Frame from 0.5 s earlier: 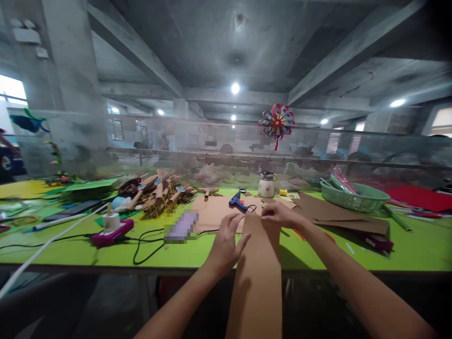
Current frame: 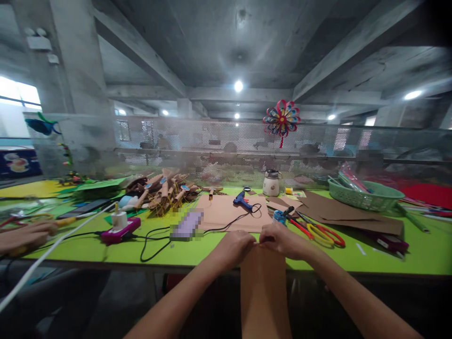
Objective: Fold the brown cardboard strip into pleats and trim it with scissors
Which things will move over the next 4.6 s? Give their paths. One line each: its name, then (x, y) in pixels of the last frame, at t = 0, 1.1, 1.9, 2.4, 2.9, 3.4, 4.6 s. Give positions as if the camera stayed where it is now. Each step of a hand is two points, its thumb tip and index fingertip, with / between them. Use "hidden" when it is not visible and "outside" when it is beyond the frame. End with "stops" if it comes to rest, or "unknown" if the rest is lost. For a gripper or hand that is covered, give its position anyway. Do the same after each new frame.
brown cardboard strip: (264, 292) (260, 298) (263, 324) (264, 317) (263, 325) stops
left hand: (254, 244)/(253, 249) (251, 252)/(254, 253) (249, 249)/(251, 249) (254, 248)/(250, 249) (253, 249)/(251, 250) (251, 248)/(250, 250) (242, 249)/(244, 255)
right hand: (263, 245)/(260, 248) (262, 253)/(261, 254) (262, 249)/(260, 248) (262, 249)/(260, 249) (264, 250)/(263, 250) (267, 249)/(263, 251) (271, 251)/(271, 253)

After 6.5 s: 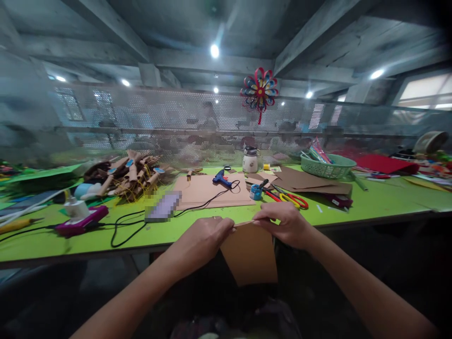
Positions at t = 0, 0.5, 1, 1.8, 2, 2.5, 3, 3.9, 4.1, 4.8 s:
brown cardboard strip: (251, 254) (241, 268) (242, 269) (234, 285) (234, 283) (231, 298) (226, 294) (226, 279) (232, 277) (234, 276)
left hand: (230, 233)/(227, 235) (231, 238)/(225, 244) (230, 231)/(220, 240) (221, 247)/(216, 259) (215, 253)/(221, 255) (230, 264)/(219, 282) (213, 261)/(210, 273) (214, 224)/(213, 230) (215, 219)/(214, 224) (244, 219)/(247, 221)
right hand: (256, 223)/(255, 227) (252, 232)/(256, 241) (250, 233)/(253, 234) (254, 244)/(257, 246) (255, 250)/(257, 253) (248, 264)/(258, 261) (245, 256)/(240, 262) (248, 222)/(247, 230) (253, 225)/(247, 230) (252, 228)/(246, 232)

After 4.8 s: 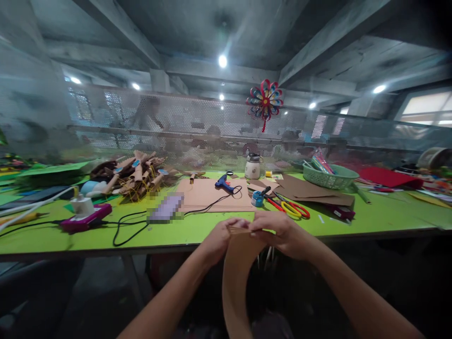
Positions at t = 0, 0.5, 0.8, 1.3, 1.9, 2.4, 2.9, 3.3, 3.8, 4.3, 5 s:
brown cardboard strip: (236, 281) (241, 276) (243, 279) (242, 286) (242, 288) (241, 291) (242, 290) (242, 294) (243, 291) (244, 288) (238, 288)
left hand: (247, 224)/(250, 226) (233, 223)/(234, 226) (229, 222)/(230, 225) (230, 225)/(232, 225) (230, 223)/(230, 225) (223, 224)/(224, 226) (221, 227)/(223, 231) (222, 232)/(221, 237) (229, 223)/(228, 225) (234, 222)/(230, 226) (230, 222)/(230, 224)
right hand: (255, 233)/(249, 237) (238, 221)/(237, 224) (238, 222)/(238, 223) (240, 224)/(238, 224) (244, 223)/(242, 227) (246, 223)/(247, 228) (248, 224)/(248, 229) (249, 228)/(250, 231) (250, 233)/(250, 235) (245, 220)/(243, 222) (236, 222)/(237, 225)

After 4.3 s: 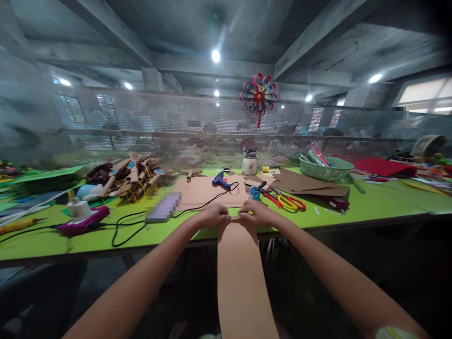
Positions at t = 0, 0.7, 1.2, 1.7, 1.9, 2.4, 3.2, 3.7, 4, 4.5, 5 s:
brown cardboard strip: (242, 281) (236, 281) (240, 282) (239, 279) (239, 279) (251, 275) (239, 272) (231, 278) (237, 279) (237, 284) (237, 286)
left hand: (230, 218)/(226, 222) (227, 218)/(227, 221) (228, 221)/(229, 224) (225, 218)/(228, 220) (226, 218)/(227, 218) (231, 214)/(233, 215) (229, 209)/(230, 210) (219, 218)/(221, 221) (223, 219)/(225, 220) (227, 219)/(225, 221) (219, 219)/(223, 222)
right hand: (241, 216)/(240, 218) (232, 218)/(233, 221) (239, 220)/(242, 221) (242, 219)/(242, 219) (243, 218)/(244, 218) (250, 215)/(236, 207) (232, 215)/(233, 215) (234, 220)/(235, 220) (235, 219)/(235, 220) (236, 220)/(238, 221) (240, 219)/(240, 222)

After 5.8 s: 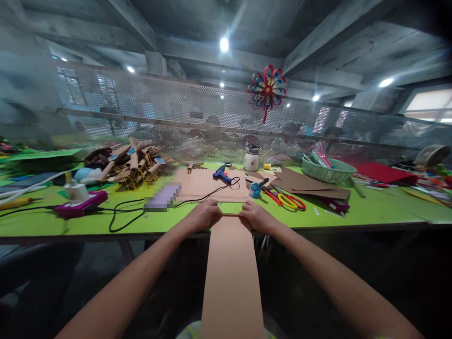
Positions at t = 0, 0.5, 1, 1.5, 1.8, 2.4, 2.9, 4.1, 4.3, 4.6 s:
brown cardboard strip: (232, 278) (232, 277) (239, 275) (242, 273) (240, 270) (241, 276) (236, 274) (227, 270) (232, 267) (241, 273)
left hand: (220, 215)/(220, 220) (224, 214)/(220, 219) (225, 218)/(220, 219) (228, 216)/(224, 214) (231, 213)/(233, 212) (227, 235)/(225, 239) (224, 229)/(216, 233) (225, 220)/(225, 225) (223, 213)/(222, 219) (235, 223)/(235, 226)
right hand: (243, 216)/(240, 219) (243, 220)/(242, 224) (241, 218)/(238, 217) (246, 213)/(242, 212) (249, 211)/(249, 216) (261, 234)/(253, 228) (258, 227)/(256, 232) (254, 227)/(246, 230) (261, 213)/(247, 214) (252, 239)/(237, 226)

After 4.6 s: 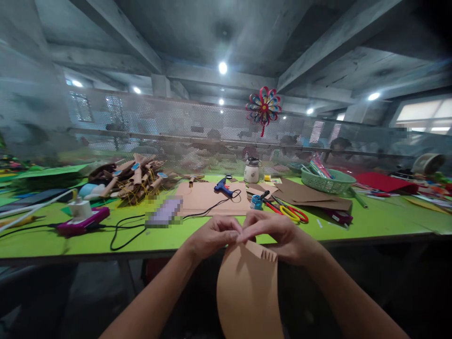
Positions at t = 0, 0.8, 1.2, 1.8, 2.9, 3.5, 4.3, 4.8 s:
brown cardboard strip: (248, 292) (229, 276) (232, 289) (238, 300) (236, 290) (237, 294) (239, 295) (233, 296)
left hand: (240, 238)/(240, 241) (232, 221)/(235, 221) (226, 225)/(227, 227) (229, 226)/(228, 227) (219, 227)/(223, 231) (222, 230)/(223, 233) (234, 223)/(219, 228) (228, 225)/(224, 232)
right hand: (258, 255)/(242, 241) (231, 224)/(231, 226) (239, 227)/(238, 228) (235, 226)/(235, 227) (243, 227)/(242, 230) (244, 230)/(243, 233) (246, 230)/(240, 228) (242, 225)/(238, 224)

